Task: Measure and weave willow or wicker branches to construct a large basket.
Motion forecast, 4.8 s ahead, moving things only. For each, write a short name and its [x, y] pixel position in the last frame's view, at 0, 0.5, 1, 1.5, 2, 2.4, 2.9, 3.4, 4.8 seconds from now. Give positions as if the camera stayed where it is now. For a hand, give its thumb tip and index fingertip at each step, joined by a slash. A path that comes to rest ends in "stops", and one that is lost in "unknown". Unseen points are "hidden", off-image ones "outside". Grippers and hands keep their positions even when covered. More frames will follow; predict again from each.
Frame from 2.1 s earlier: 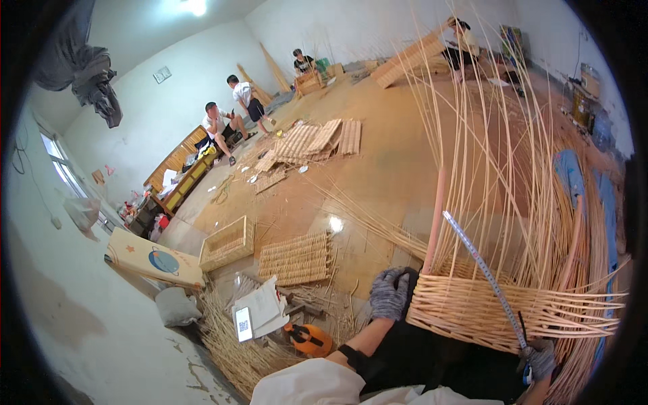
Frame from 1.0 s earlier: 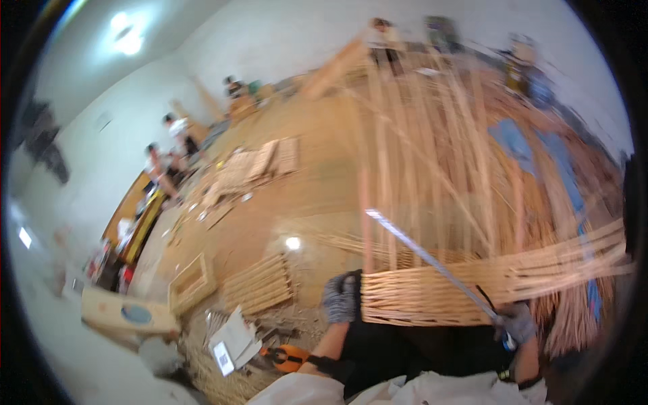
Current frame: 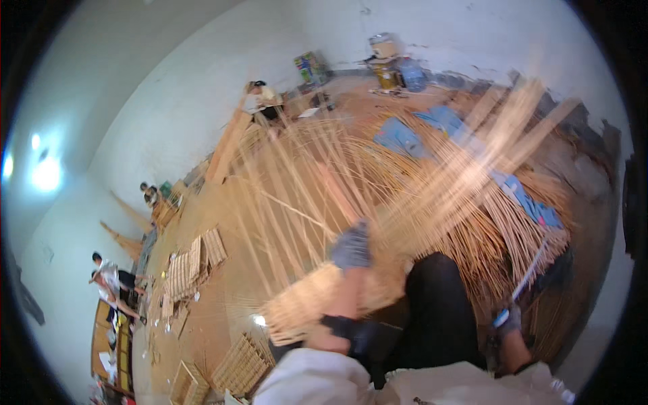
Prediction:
partly woven wicker basket: [329, 289] [284, 343] [313, 291] [326, 290] [319, 286] [338, 332] [354, 314] [348, 316] [340, 320]
blue tape measure: [501, 318] [377, 248] [389, 175] [444, 209] [438, 216] [443, 277] [449, 244] [485, 243] hidden
left hand: [363, 230]/[357, 229] [141, 321]/[137, 297] [224, 325]/[218, 313] [243, 331]/[236, 326] [245, 301]/[239, 292] [268, 324]/[263, 315] [271, 347]/[264, 344] [346, 354]/[317, 328] [341, 339]/[321, 310]
right hand: [511, 296]/[505, 299] [368, 230]/[366, 238] [369, 152]/[371, 159] [436, 176]/[429, 186] [433, 180]/[422, 189] [444, 244]/[438, 245] [442, 224]/[438, 230] [491, 216]/[482, 223] [308, 277]/[305, 281]

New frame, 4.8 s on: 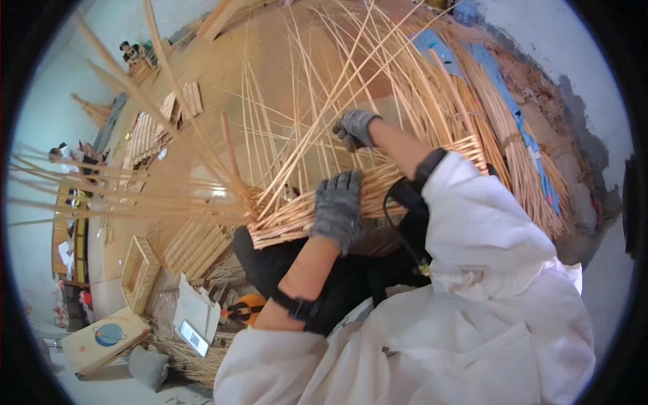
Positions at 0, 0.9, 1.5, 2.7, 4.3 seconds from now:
partly woven wicker basket: [364, 192] [378, 182] [382, 190] [368, 200] [399, 204]
left hand: [368, 217]/[356, 172] [445, 203]/[444, 146] [359, 219]/[347, 173] [333, 232]/[319, 188] [442, 228]/[439, 175]
right hand: [337, 128]/[331, 132] [424, 94]/[424, 100] [333, 143]/[331, 141] [310, 127]/[307, 124] [436, 136]/[434, 131]

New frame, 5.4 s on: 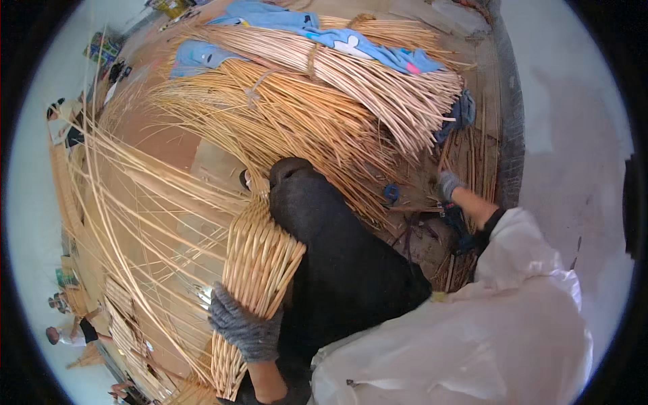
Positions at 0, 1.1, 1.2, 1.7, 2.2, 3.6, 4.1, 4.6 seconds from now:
partly woven wicker basket: [253, 283] [231, 334] [231, 334] [231, 334] [264, 301] [257, 298] [260, 298] [263, 296]
blue tape measure: hidden [286, 300] [275, 314] [182, 291] [132, 286] [168, 101] stops
left hand: [276, 302]/[219, 285] [276, 322]/[273, 305] [260, 333]/[259, 321] outside [161, 345]/[146, 348] [160, 353]/[142, 346] [160, 351]/[139, 344] [156, 349]/[138, 342]
right hand: [429, 175]/[430, 167] [300, 297]/[266, 275] [289, 314]/[251, 297] [179, 298]/[181, 289] [129, 290]/[131, 280] [167, 112]/[172, 102] stops

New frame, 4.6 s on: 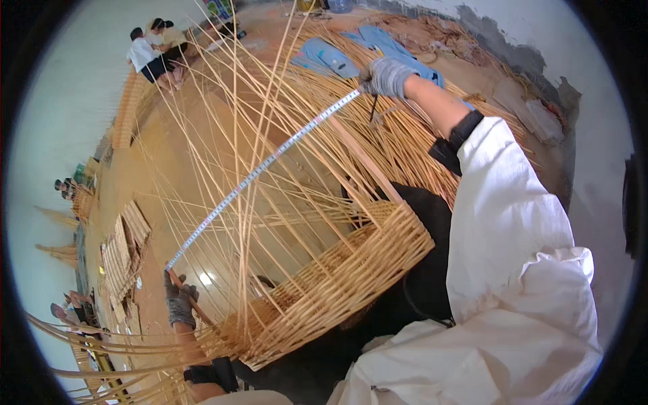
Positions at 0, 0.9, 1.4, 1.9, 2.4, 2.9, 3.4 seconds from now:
partly woven wicker basket: [329, 283] [327, 284] [329, 283] [336, 279] [345, 258] [309, 246] [298, 243]
blue tape measure: [368, 86] [371, 88] [390, 126] hidden hidden hidden hidden
left hand: [187, 286]/[168, 268] [188, 288]/[169, 270] [185, 286]/[177, 275] [169, 272]/[181, 267] [210, 385]/[204, 363] [191, 319]/[183, 306] [188, 333]/[192, 315]
right hand: [365, 91]/[365, 85] [364, 92]/[366, 88] [387, 130]/[389, 126] [468, 183]/[465, 176] [405, 183]/[404, 183] [381, 145]/[371, 164] [368, 141]/[366, 153]

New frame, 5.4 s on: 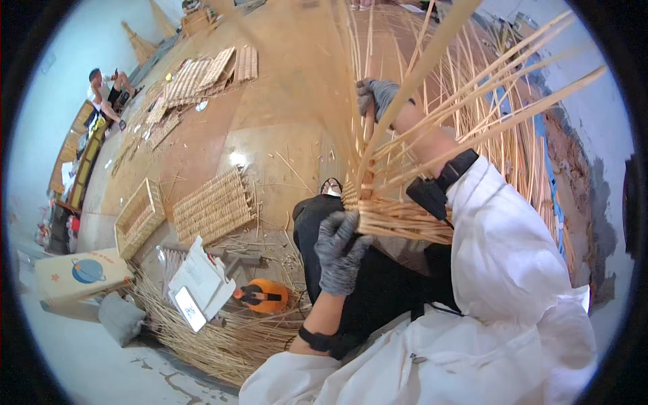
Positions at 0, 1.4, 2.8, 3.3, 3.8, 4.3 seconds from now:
partly woven wicker basket: [420, 218] [433, 233] stops
left hand: [369, 234]/[358, 217] [364, 247]/[344, 219] [361, 213]/[345, 202] [365, 209]/[351, 198] stops
right hand: [362, 81]/[357, 89] [422, 183]/[416, 178] [434, 238]/[425, 226] [433, 232]/[426, 219] stops

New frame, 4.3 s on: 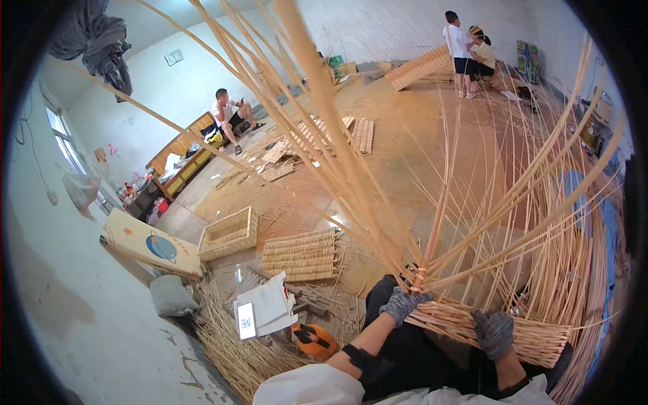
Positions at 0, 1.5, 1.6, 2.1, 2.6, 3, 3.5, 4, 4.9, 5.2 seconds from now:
partly woven wicker basket: [481, 327] [479, 328] [477, 329] [466, 328] [482, 328] [483, 326] [480, 326] [487, 330] [485, 325] [485, 324]
left hand: [430, 297]/[420, 287] [423, 244]/[431, 249] [420, 246]/[428, 250] [414, 269]/[424, 266] [423, 253]/[433, 253] [424, 247]/[430, 250] [417, 252]/[424, 251] [394, 282]/[397, 279] [446, 299]/[437, 296] [448, 293]/[433, 292]
right hand: [479, 323]/[476, 312] [495, 248]/[490, 249] [483, 229]/[479, 229] [461, 219]/[466, 221] [458, 209]/[465, 190] [531, 260]/[508, 259] [498, 272]/[490, 286] [495, 286]/[488, 302] [502, 278]/[497, 286] [468, 229]/[470, 209]

